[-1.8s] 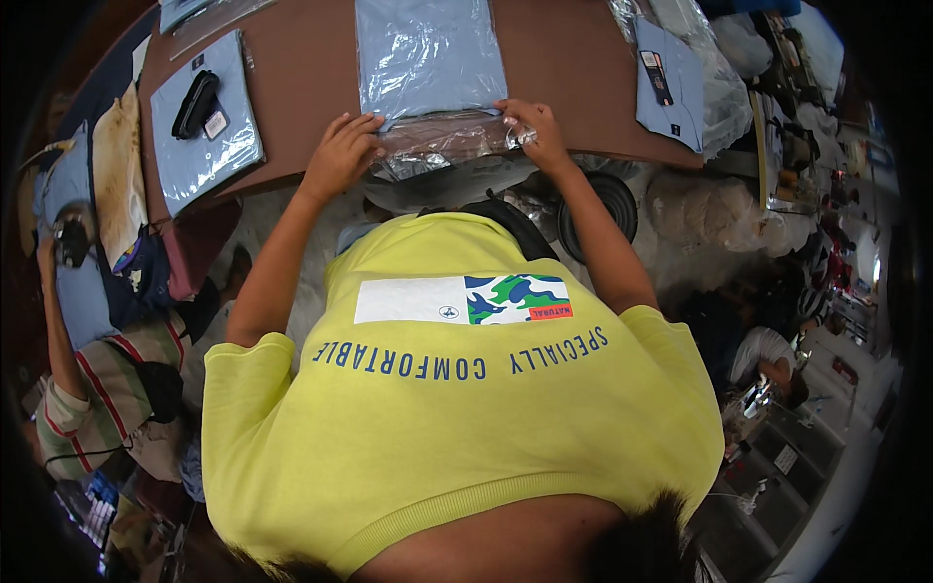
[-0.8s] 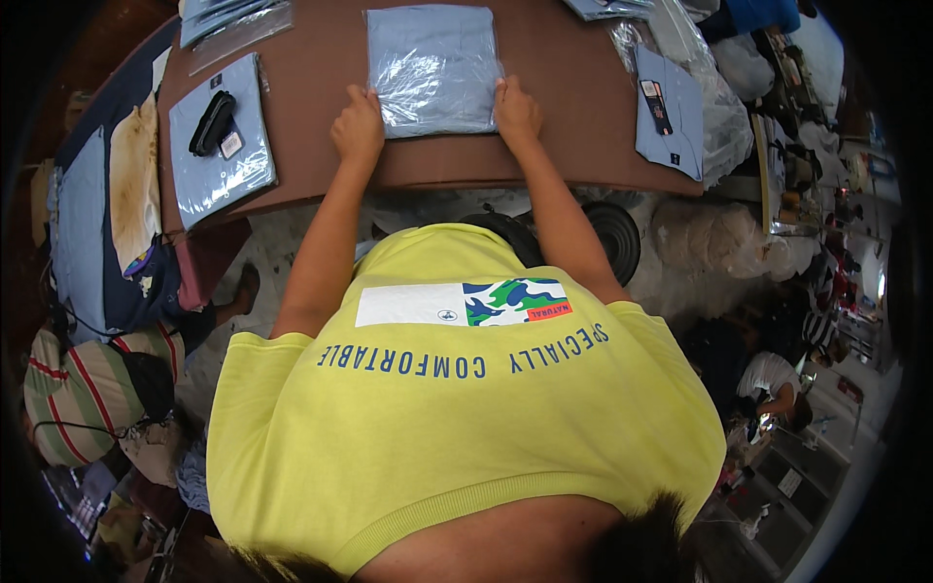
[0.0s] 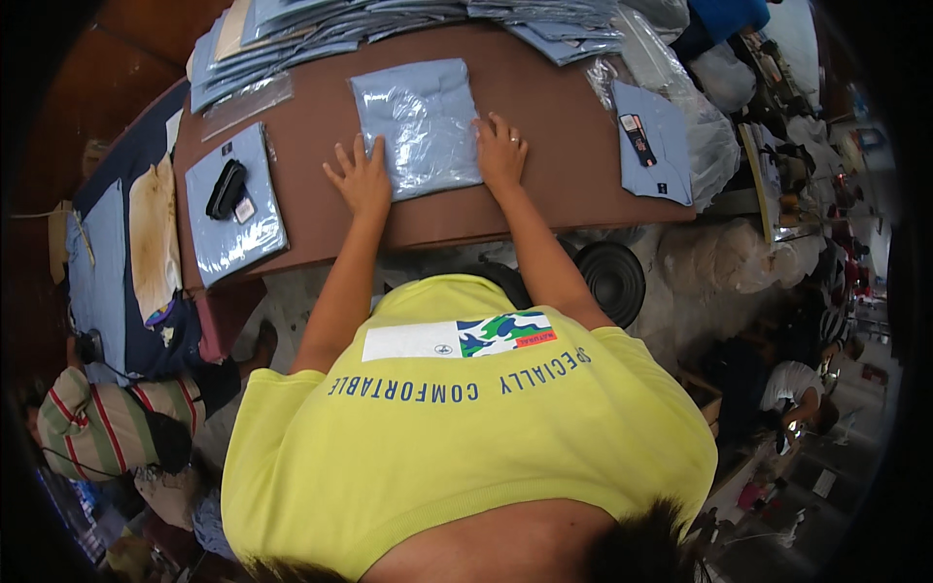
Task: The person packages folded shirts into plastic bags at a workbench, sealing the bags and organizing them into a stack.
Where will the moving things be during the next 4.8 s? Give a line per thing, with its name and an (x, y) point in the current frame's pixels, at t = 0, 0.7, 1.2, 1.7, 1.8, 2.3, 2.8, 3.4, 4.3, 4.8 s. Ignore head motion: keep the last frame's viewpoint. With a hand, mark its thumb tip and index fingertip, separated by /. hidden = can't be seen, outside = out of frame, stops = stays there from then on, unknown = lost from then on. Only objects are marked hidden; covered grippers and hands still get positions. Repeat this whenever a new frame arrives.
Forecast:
folded blue shirt in clear bag: (417, 128) (417, 206) (422, 148) (425, 155) (427, 153) (426, 155) (443, 161) outside hidden hidden
left hand: (375, 163)/(375, 139) (356, 259)/(366, 229) (353, 125)/(348, 135) (430, 153)/(417, 124) (430, 153)/(418, 123) unknown
right hand: (478, 136)/(476, 122) (490, 232)/(476, 204) (469, 104)/(484, 111) (435, 154)/(446, 120) (436, 154)/(446, 121) (435, 151)/(446, 120) (469, 143)/(463, 139) outside (673, 183)/(678, 192) (669, 179)/(670, 182)

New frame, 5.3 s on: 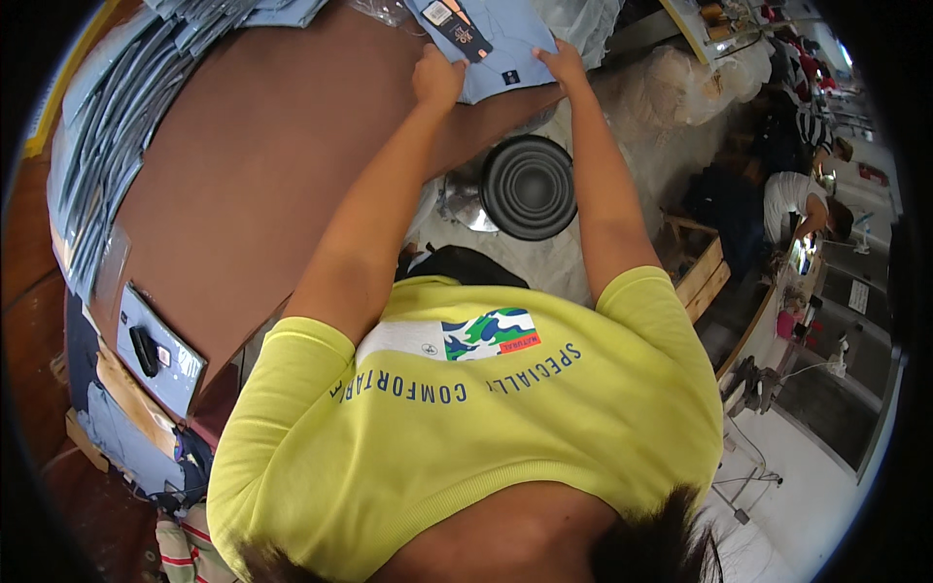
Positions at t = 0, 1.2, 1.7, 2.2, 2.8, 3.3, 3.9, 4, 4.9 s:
folded blue shirt with hang tag: (488, 38) (235, 226) stops
clear plastic bag: (379, 10) outside (287, 114) (316, 119) (324, 119) (329, 121) (343, 109) (341, 116) (358, 121)
left hand: (466, 65)/(435, 55) (211, 306)/(201, 301) (294, 149)/(293, 125) (346, 119)/(344, 95) (365, 104)/(362, 76) (362, 84)/(368, 64) (368, 75)/(368, 52) (370, 75)/(368, 51) (416, 66)/(404, 62)
right hand: (531, 52)/(543, 46) (380, 39)/(380, 27) (377, 98)/(387, 86) (387, 94)/(394, 74) (383, 73)/(383, 61) (393, 87)/(390, 85) (445, 153)/(440, 155) (455, 170)/(452, 171) (477, 120)/(474, 114)

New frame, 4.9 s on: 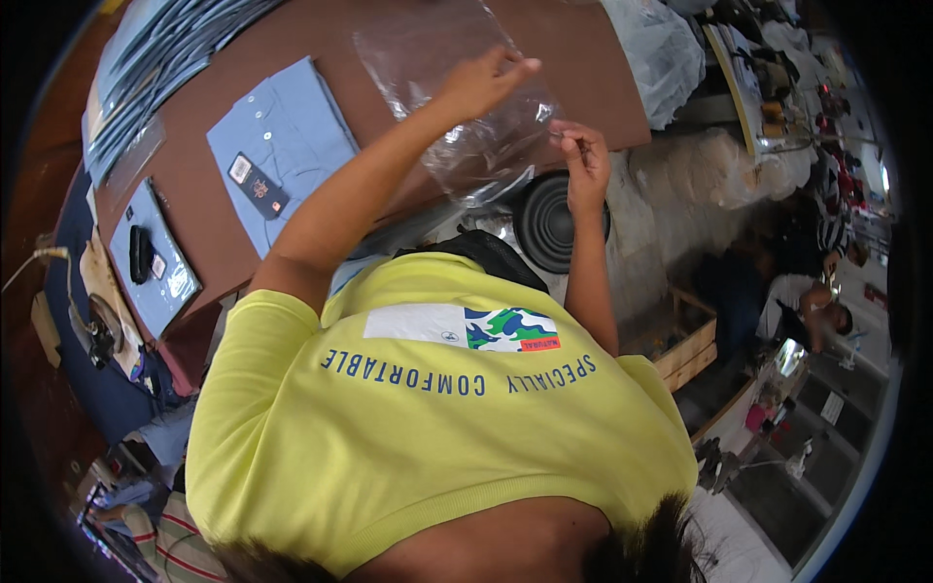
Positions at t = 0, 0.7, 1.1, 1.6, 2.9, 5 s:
clear plastic bag: (456, 99) (261, 95) (202, 63) (259, 57) (256, 61) (256, 74)
left hand: (525, 71)/(509, 64) (224, 139)/(207, 68) (175, 116)/(152, 88) (226, 126)/(212, 122) (229, 125)/(229, 120) (219, 149)/(220, 131)
right hand: (562, 141)/(562, 135) (368, 78)/(333, 109) (257, 23)/outside (320, 50)/(338, 40) (316, 44)/(320, 46) (334, 88)/(322, 73)

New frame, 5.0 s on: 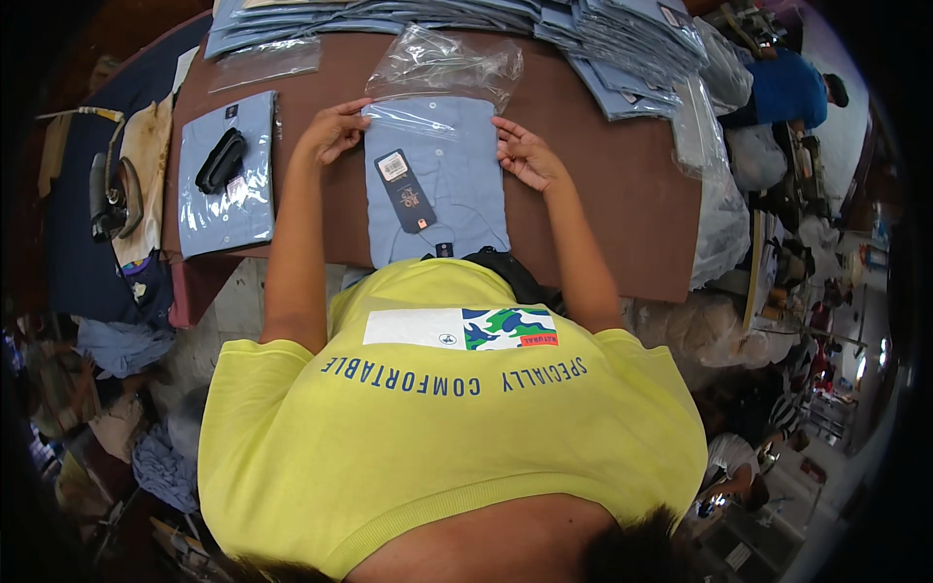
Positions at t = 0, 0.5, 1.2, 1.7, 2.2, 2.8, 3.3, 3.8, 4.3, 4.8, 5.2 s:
folded blue shirt with hang tag: (436, 181) (431, 181) (432, 180) (431, 180) (431, 182) (428, 187) (428, 193) (427, 190) (430, 158) (423, 135) (426, 123)
clear plastic bag: (443, 80) (436, 82) (437, 70) (428, 82) (422, 117) (422, 166) (424, 176) (425, 177) (430, 154) (424, 141) (427, 132)
left hand: (367, 120)/(372, 102) (355, 122)/(364, 110) (365, 103)/(362, 108) (352, 134)/(352, 127) (363, 196)/(353, 181) (375, 269)/(365, 240) (381, 276)/(395, 253) (375, 259)/(385, 251) (377, 226)/(386, 217) (384, 197)/(389, 193) (384, 182)/(389, 176)
right hand: (501, 144)/(492, 121) (487, 161)/(486, 131) (486, 156)/(484, 128) (489, 157)/(487, 131) (502, 195)/(495, 169) (513, 245)/(508, 221) (503, 252)/(491, 225) (489, 252)/(485, 245) (483, 225)/(475, 217) (482, 201)/(472, 194) (477, 192)/(472, 186)

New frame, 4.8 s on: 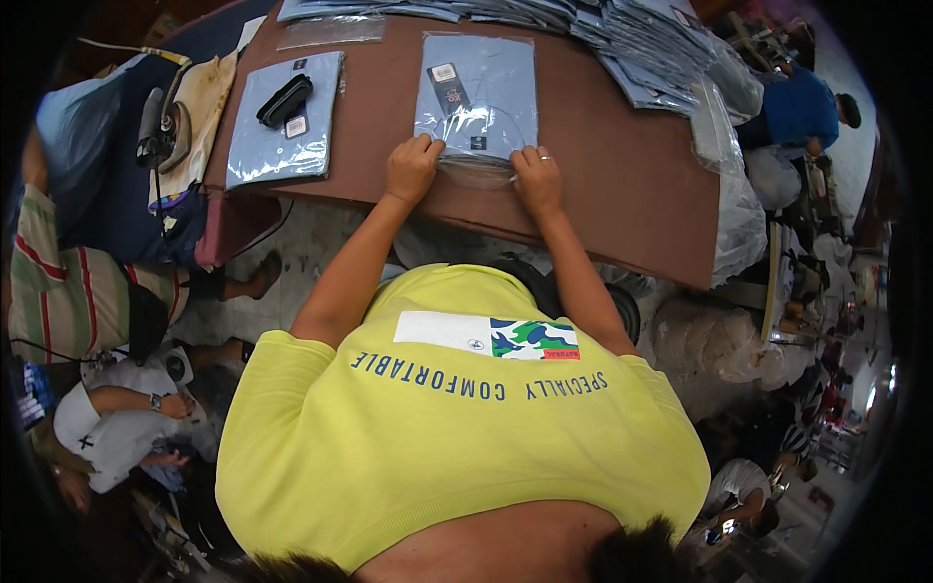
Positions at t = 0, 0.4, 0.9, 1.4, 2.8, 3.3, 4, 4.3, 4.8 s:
folded blue shirt with hang tag: (477, 99) (479, 91) (481, 97) (507, 47) (485, 105) (481, 94) (485, 91) (485, 97) (482, 101)
clear plastic bag: (477, 106) (479, 100) (479, 121) (509, 61) (484, 128) (478, 118) (484, 115) (486, 122) (486, 127)
left hand: (435, 152)/(441, 148) (436, 140)/(441, 135) (418, 169)/(414, 145) (484, 126)/(496, 133) (423, 183)/(421, 174) (480, 146)/(487, 134) (480, 138)/(478, 137) (483, 140)/(482, 134) (435, 178)/(442, 159)
right hand: (523, 167)/(515, 159) (519, 160)/(515, 152) (559, 166)/(552, 162) (496, 84)/(511, 60) (451, 205)/(451, 197) (524, 164)/(530, 143) (521, 153)/(524, 151) (549, 208)/(550, 203) (567, 362)/(575, 370)

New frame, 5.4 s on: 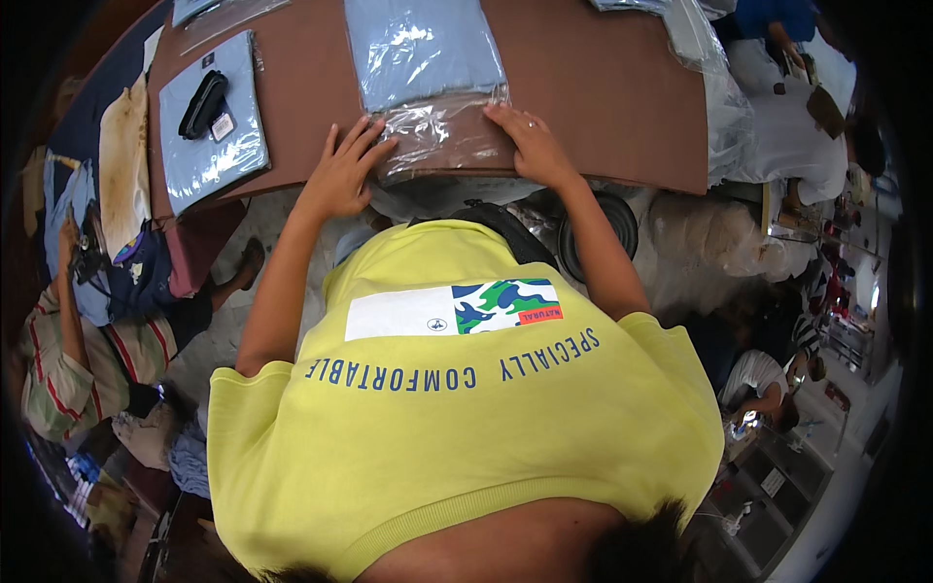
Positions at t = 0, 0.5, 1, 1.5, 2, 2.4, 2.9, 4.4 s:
folded blue shirt with hang tag: (424, 44) (418, 64) (416, 63) (416, 57) (419, 49) (421, 47) (413, 116) (434, 78)
clear plastic bag: (429, 70) (419, 81) (415, 69) (416, 57) (419, 49) (421, 47) (413, 116) (434, 78)
left hand: (356, 179)/(393, 136) (350, 174)/(368, 154) (353, 127)/(347, 120) (348, 73)/(335, 80) (359, 70)/(342, 74) (360, 71)/(367, 50) (363, 182)/(355, 133) (441, 75)/(432, 44)
right hand: (521, 150)/(487, 114) (508, 167)/(468, 145) (491, 117)/(488, 115) (483, 69)/(484, 80) (481, 66)/(484, 81) (489, 59)/(496, 50) (506, 139)/(477, 114) (446, 72)/(457, 40)

